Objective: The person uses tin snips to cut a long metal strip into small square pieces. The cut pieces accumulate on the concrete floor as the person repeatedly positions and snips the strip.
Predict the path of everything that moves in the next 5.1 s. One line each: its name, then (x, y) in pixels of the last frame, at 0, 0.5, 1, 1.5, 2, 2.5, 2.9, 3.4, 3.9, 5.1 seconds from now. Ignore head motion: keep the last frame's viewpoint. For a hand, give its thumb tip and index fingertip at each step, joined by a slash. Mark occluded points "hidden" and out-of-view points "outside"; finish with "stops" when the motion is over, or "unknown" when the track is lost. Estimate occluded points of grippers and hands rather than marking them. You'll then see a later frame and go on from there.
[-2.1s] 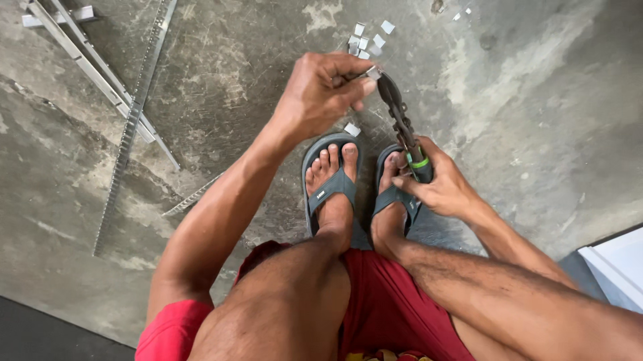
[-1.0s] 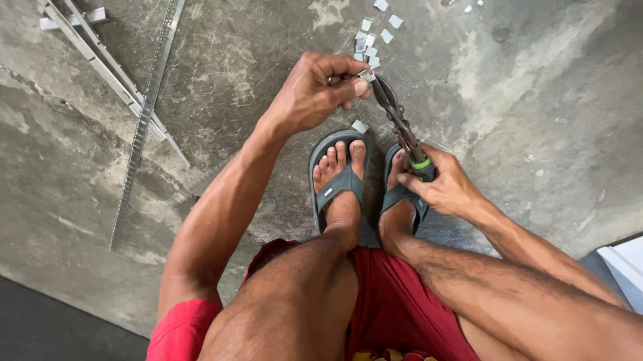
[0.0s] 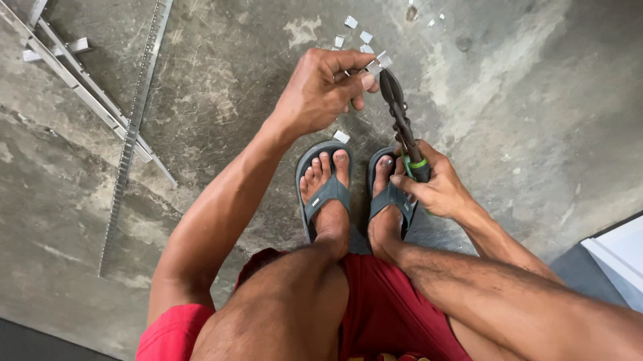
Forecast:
tin snips with green and black handles: (405, 130) (392, 134) (407, 133) (417, 116) (401, 54) (435, 105) (460, 119) (399, 135) (396, 136) (406, 133)
long thin notched metal strip: (371, 66) (352, 80) (380, 75) (334, 24) (318, 71) (330, 75) (359, 74) (364, 70) (361, 62) (373, 78)
left hand: (374, 79)/(379, 68) (352, 89)/(358, 88) (383, 85)/(385, 74) (338, 34)/(315, 45) (319, 75)/(319, 72) (328, 84)/(337, 70) (356, 87)/(364, 76) (363, 82)/(368, 75) (359, 73)/(367, 76) (377, 88)/(379, 76)
right hand: (395, 177)/(397, 156) (387, 179)/(399, 175) (394, 174)/(405, 164) (418, 152)/(427, 127) (426, 92)/(433, 69) (432, 149)/(442, 123) (432, 165)/(453, 150) (401, 178)/(397, 159) (392, 181)/(388, 158) (404, 165)/(411, 148)

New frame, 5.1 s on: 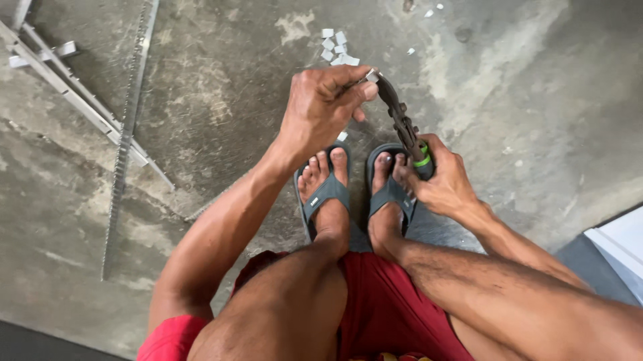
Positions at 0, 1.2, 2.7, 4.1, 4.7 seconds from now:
tin snips with green and black handles: (406, 130) (406, 133) (429, 120) (391, 137) (383, 143)
long thin notched metal strip: (369, 76) (373, 79) (337, 67) (351, 73) (333, 97)
left hand: (374, 87)/(375, 74) (375, 91)/(378, 77) (338, 75)/(342, 66) (349, 85)/(358, 75) (334, 102)/(341, 94)
right hand: (404, 164)/(411, 145) (398, 179)/(404, 142) (421, 163)/(432, 150) (388, 183)/(384, 161) (392, 183)/(396, 172)

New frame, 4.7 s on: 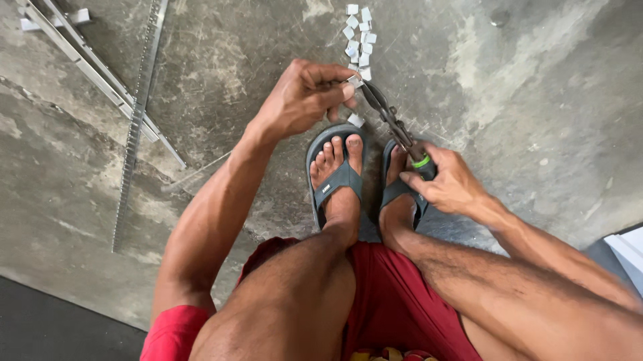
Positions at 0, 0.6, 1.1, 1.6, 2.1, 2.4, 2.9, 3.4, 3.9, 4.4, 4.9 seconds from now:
tin snips with green and black handles: (401, 133) (430, 126) (419, 131) (405, 140) (436, 130) (431, 127) (410, 134) (424, 124) (424, 124) (404, 135) (456, 94)
long thin notched metal strip: (353, 81) (402, 64) (388, 66) (364, 81) (409, 68) (398, 58) (368, 81) (396, 67) (399, 53) (364, 79) (350, 75)
left hand: (354, 87)/(362, 78) (403, 76)/(409, 60) (386, 78)/(392, 67) (364, 90)/(369, 83) (412, 77)/(413, 77) (398, 72)/(403, 55) (369, 89)/(374, 81) (397, 78)/(398, 57) (398, 66)/(404, 55) (361, 93)/(367, 74) (350, 91)/(355, 67)
right hand: (407, 176)/(412, 165) (422, 159)/(431, 144) (409, 182)/(410, 156) (404, 182)/(404, 173) (422, 163)/(434, 159) (420, 178)/(424, 154) (414, 176)/(418, 166) (416, 163)/(422, 140) (414, 173)/(414, 146) (401, 179)/(402, 167) (447, 156)/(460, 126)

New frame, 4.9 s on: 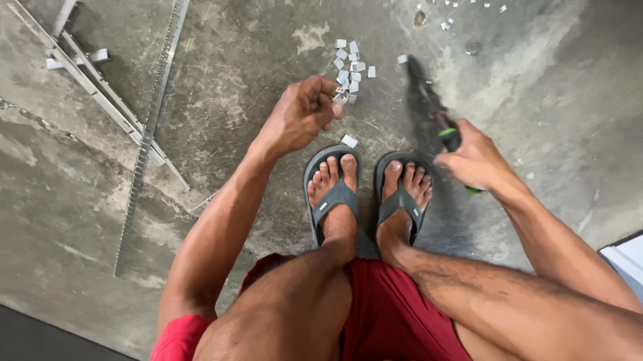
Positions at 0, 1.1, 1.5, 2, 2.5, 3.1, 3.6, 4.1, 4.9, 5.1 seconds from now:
tin snips with green and black handles: (438, 112) (426, 120) (410, 131) (390, 147) (422, 129) (403, 139) (391, 150) (414, 137) (392, 149) (393, 146)
long thin notched metal strip: (339, 98) (389, 58) (377, 64) (344, 97) (390, 74) (369, 82) (353, 97) (387, 76) (351, 99) (357, 91)
left hand: (339, 112)/(343, 91) (390, 71)/(397, 48) (376, 77)/(384, 69) (347, 104)/(354, 94) (391, 87)/(398, 66) (370, 92)/(376, 87) (356, 107)/(356, 99) (389, 86)/(396, 68) (355, 108)/(354, 95) (361, 101)/(360, 94)
right hand: (433, 168)/(444, 141) (408, 165)/(417, 162) (402, 179)/(400, 155) (392, 184)/(392, 182) (403, 171)/(414, 171) (395, 188)/(395, 162) (388, 197)/(385, 167) (403, 179)/(411, 174) (397, 189)/(401, 184) (388, 196)/(384, 168)

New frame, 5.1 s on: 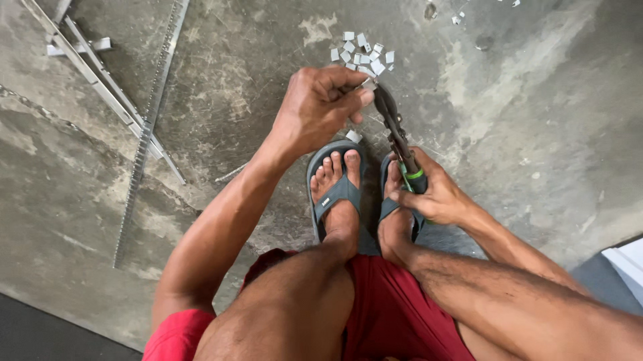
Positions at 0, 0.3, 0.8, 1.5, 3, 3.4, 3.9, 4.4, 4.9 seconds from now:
tin snips with green and black handles: (400, 142) (416, 138) (419, 126) (413, 93) (402, 142) (405, 144) (432, 133) (414, 136) (396, 142)
long thin notched metal strip: (367, 84) (392, 75) (335, 45) (321, 40) (358, 90) (366, 94) (400, 58) (383, 64) (358, 84)
left hand: (370, 95)/(370, 87) (397, 88)/(389, 95) (342, 50)/(339, 37) (326, 43)/(327, 37) (353, 101)/(361, 83) (363, 105)/(367, 86) (393, 74)/(405, 50) (379, 80)/(389, 58) (358, 93)/(363, 78)
right hand: (393, 193)/(390, 165) (409, 176)/(416, 165) (422, 171)/(428, 155) (421, 137)/(434, 122) (401, 182)/(404, 162) (405, 189)/(410, 150) (413, 181)/(419, 168) (405, 182)/(406, 153) (394, 179)/(395, 169)

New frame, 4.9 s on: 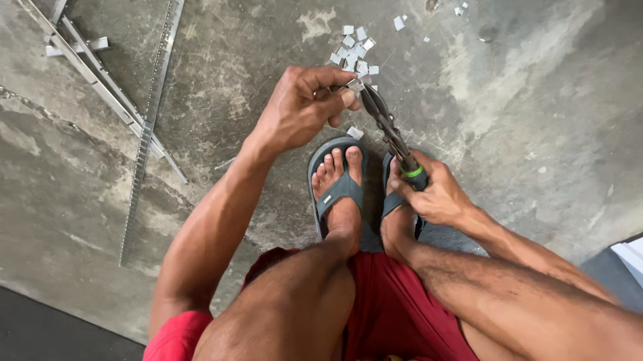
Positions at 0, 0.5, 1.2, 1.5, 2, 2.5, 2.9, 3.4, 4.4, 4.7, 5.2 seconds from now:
tin snips with green and black handles: (395, 141) (424, 130) (417, 97) (446, 71) (414, 120) (402, 134) (396, 144) (442, 122) (410, 136) (444, 123) (413, 134)
long thin notched metal strip: (354, 85) (396, 71) (323, 51) (351, 44) (352, 60) (366, 76) (355, 92) (413, 59) (378, 79) (417, 58) (383, 70)
left hand: (353, 94)/(359, 78) (397, 83)/(401, 64) (323, 61)/(329, 47) (353, 46)/(356, 33) (352, 71)/(363, 49) (358, 89)/(365, 73) (352, 106)/(358, 88) (415, 67)/(423, 46) (375, 92)/(380, 71) (415, 67)/(427, 45) (379, 83)/(387, 69)
right hand: (392, 179)/(394, 170) (416, 166)/(426, 147) (420, 145)/(433, 121) (446, 121)/(464, 102) (411, 179)/(411, 155) (391, 184)/(393, 163) (390, 193)/(388, 166) (418, 167)/(426, 161) (395, 185)/(406, 150) (420, 162)/(430, 165) (399, 181)/(404, 158)

